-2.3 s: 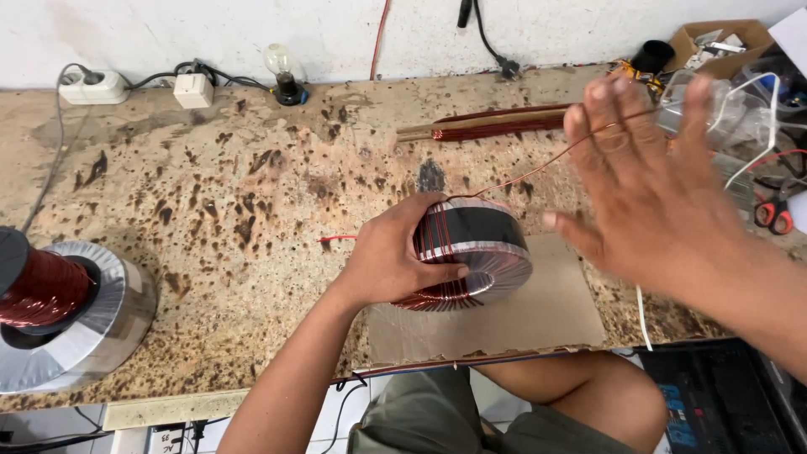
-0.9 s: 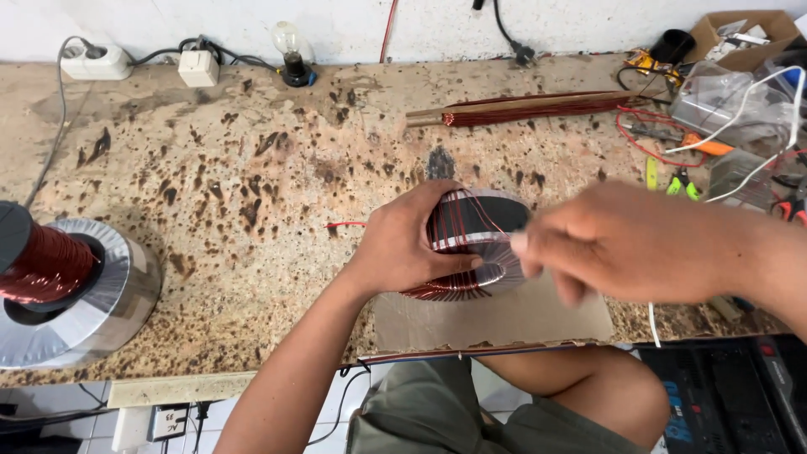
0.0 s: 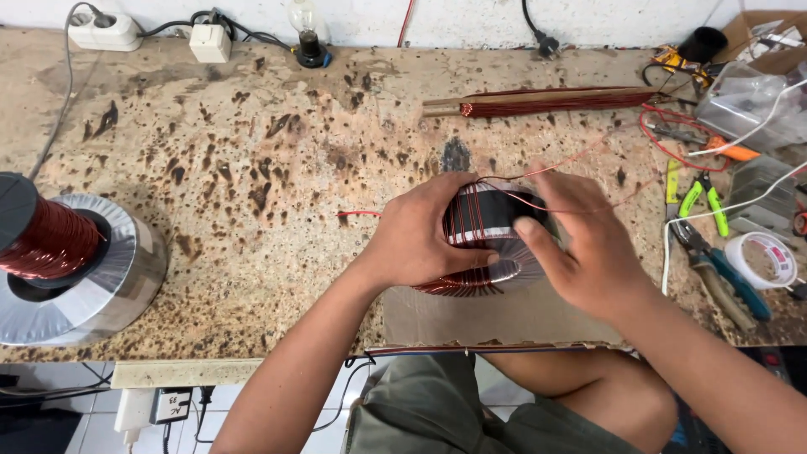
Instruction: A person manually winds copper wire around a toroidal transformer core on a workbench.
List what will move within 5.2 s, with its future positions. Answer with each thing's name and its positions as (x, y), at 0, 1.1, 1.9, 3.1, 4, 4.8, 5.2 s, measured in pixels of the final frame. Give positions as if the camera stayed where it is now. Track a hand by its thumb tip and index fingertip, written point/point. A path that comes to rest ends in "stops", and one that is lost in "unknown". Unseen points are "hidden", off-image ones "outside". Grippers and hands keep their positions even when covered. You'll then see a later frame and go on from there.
toroidal transformer core: (483, 240) (496, 293) (497, 289) (492, 285) (492, 287) (489, 241) (489, 240)
loose length of copper wire: (567, 164) (580, 254) (610, 268) (564, 226) (577, 217) (528, 131) (535, 207)
left hand: (496, 257)/(481, 179) (502, 339)/(490, 256) (513, 339)/(484, 247) (502, 332)/(482, 218) (505, 331)/(483, 215) (493, 273)/(471, 188) (484, 262)/(481, 183)
right hand: (524, 226)/(528, 168) (555, 273)/(545, 252) (571, 271)/(574, 268) (523, 254)/(515, 236) (558, 230)/(531, 228) (531, 127)/(513, 130) (553, 199)/(525, 210)

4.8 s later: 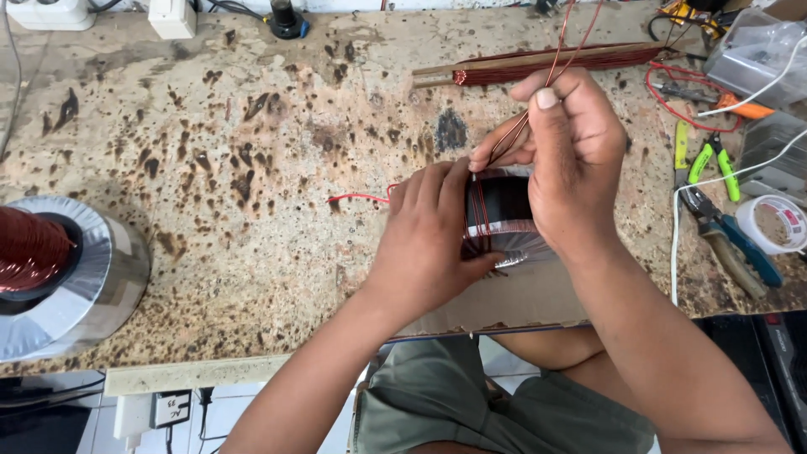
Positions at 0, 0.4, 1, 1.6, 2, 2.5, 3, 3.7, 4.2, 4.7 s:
toroidal transformer core: (492, 224) (492, 222) (505, 224) (506, 223) (511, 219) (534, 214) (532, 222) (521, 229) (510, 234) (510, 233)
loose length of copper wire: (536, 101) (545, 189) (548, 346) (532, 373) (490, 312) (479, 293) (505, 354) (642, 384) (706, 325) (573, 140)
left hand: (497, 258)/(470, 167) (486, 246)/(481, 161) (497, 255)/(479, 165) (495, 252)/(482, 169) (490, 257)/(483, 163) (520, 239)/(516, 163) (514, 232)/(506, 164) (507, 228)/(497, 168) (507, 232)/(495, 155) (500, 225)/(496, 160)
right hand: (540, 96)/(518, 101) (568, 181)/(535, 194) (539, 363)/(507, 353) (521, 392)/(494, 382) (481, 350)/(481, 360) (470, 313)/(461, 303) (506, 396)/(494, 406) (678, 441)/(573, 432) (733, 400)/(662, 408) (691, 84)/(710, 125)

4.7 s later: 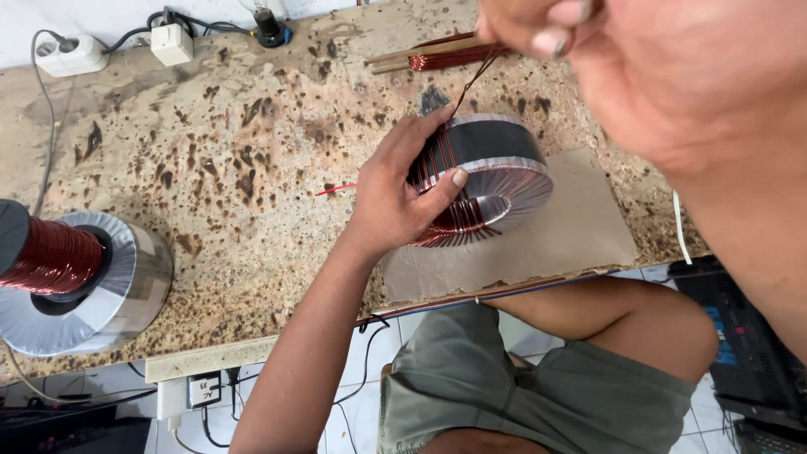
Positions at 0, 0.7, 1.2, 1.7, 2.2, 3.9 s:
toroidal transformer core: (473, 179) (475, 178) (486, 162) (497, 161) (490, 164) (484, 176)
loose length of copper wire: (485, 63) (515, 322) (490, 258) (502, 272) (522, 294) (547, 287)
left hand: (460, 171)/(451, 112) (469, 173)/(461, 120) (471, 168)/(463, 101) (499, 178)/(482, 106) (487, 168)/(469, 106) (465, 216)/(446, 127)
right hand: outside/(585, 15) (506, 348)/(484, 363) (476, 283)/(469, 294) (484, 291)/(478, 299) (509, 316)/(491, 328) (715, 110)/(694, 123)

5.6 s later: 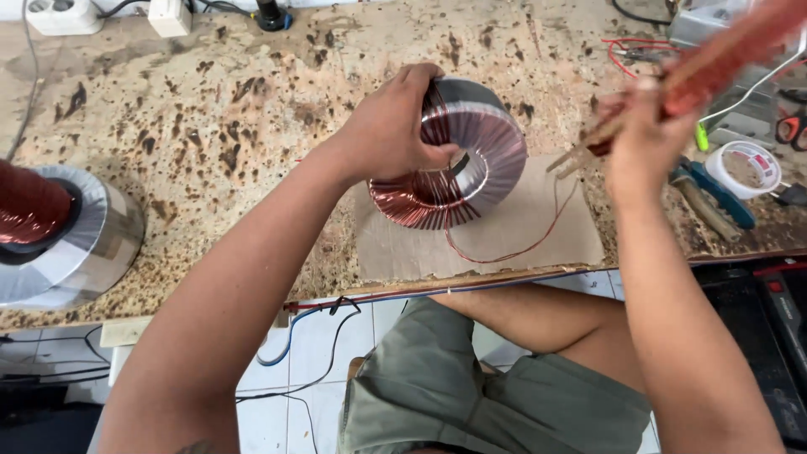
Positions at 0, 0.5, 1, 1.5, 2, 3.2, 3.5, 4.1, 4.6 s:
toroidal transformer core: (451, 154) (432, 150) (437, 161) (473, 165) (460, 157) (465, 159) (466, 153) (461, 144) (467, 126)
wooden shuttle wound with copper wire: (700, 73) (595, 112) (513, 143) (446, 168) (494, 82) (500, 23) stops
loose length of copper wire: (517, 252) (488, 264) (461, 275) (436, 286) (456, 261) (483, 87) (462, 59) (458, 86) (454, 111)
left hand: (456, 159)/(436, 80) (428, 126)/(412, 88) (432, 150)/(410, 91) (464, 193)/(472, 106) (448, 199)/(449, 96) (450, 194)/(447, 97) (451, 194)/(451, 97) (454, 170)/(457, 96) (469, 154)/(469, 89)

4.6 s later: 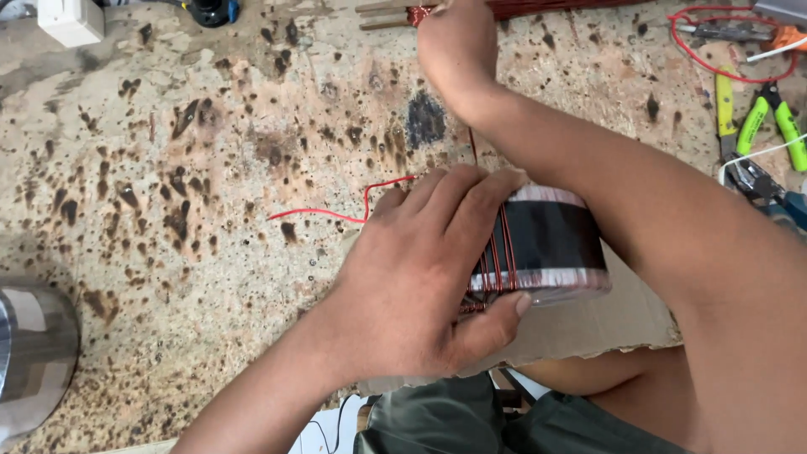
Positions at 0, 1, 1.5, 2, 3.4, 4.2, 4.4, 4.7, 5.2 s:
toroidal transformer core: (520, 250) (524, 237) (516, 266) (508, 291) (500, 295) (490, 290) stops
loose length of copper wire: (470, 132) (465, 144) (490, 52) outside outside (704, 109) (704, 109) (693, 186) (717, 209)
left hand: (525, 301)/(520, 180) (517, 247)/(506, 163) (507, 292)/(464, 153) (513, 306)/(505, 173) (519, 306)/(497, 170) (508, 298)/(486, 175) (506, 299)/(484, 175) (506, 299)/(484, 178) (505, 300)/(484, 187)
right hand: (440, 38)/(434, 5) (443, 37)/(421, 42) outside unknown

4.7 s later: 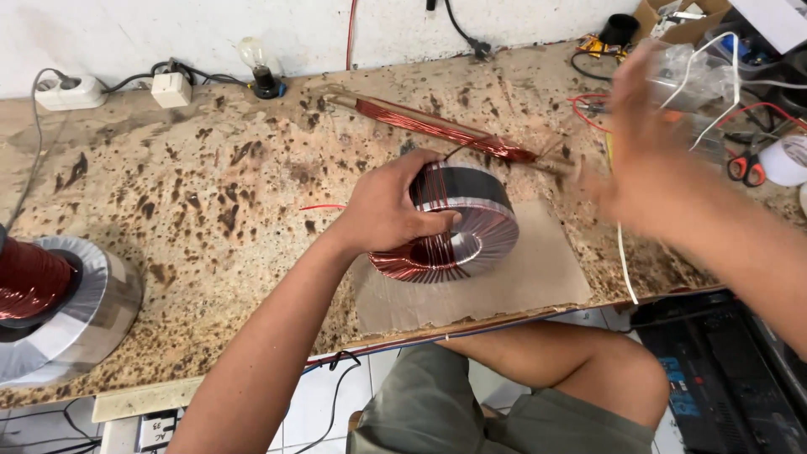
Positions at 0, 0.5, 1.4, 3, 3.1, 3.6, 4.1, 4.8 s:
loose length of copper wire: (542, 149) (553, 157) (566, 172) (539, 137) (541, 129) (543, 153) (541, 136) (586, 269)
right hand: (582, 172)/(630, 66) (626, 119)/(615, 175) (623, 166)/(600, 178) (640, 191)/(624, 92) (640, 199)/(631, 101) (550, 159)/(584, 121) (626, 145)/(579, 59) (664, 369)/(642, 372)

